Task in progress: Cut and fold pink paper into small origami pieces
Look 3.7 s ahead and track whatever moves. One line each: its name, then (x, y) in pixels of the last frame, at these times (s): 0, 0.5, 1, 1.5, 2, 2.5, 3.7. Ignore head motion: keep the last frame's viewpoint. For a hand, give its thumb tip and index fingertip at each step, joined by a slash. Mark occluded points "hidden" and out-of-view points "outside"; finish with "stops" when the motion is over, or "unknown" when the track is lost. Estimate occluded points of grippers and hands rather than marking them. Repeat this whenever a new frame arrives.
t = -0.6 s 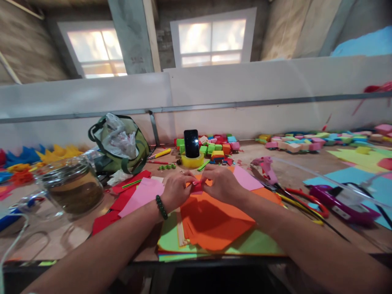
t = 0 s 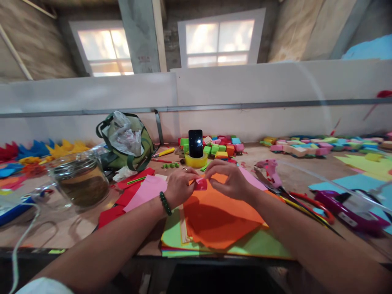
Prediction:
left hand: (198, 180)/(202, 181) (200, 182)/(200, 183) (197, 186)/(202, 170) (205, 191)/(205, 164) (206, 193)/(208, 168) (191, 187)/(201, 188) (198, 179)/(204, 181)
right hand: (209, 177)/(206, 180) (202, 181)/(203, 183) (206, 179)/(203, 183) (208, 178)/(205, 179) (205, 178)/(202, 176) (202, 187)/(201, 180) (198, 191)/(207, 189)

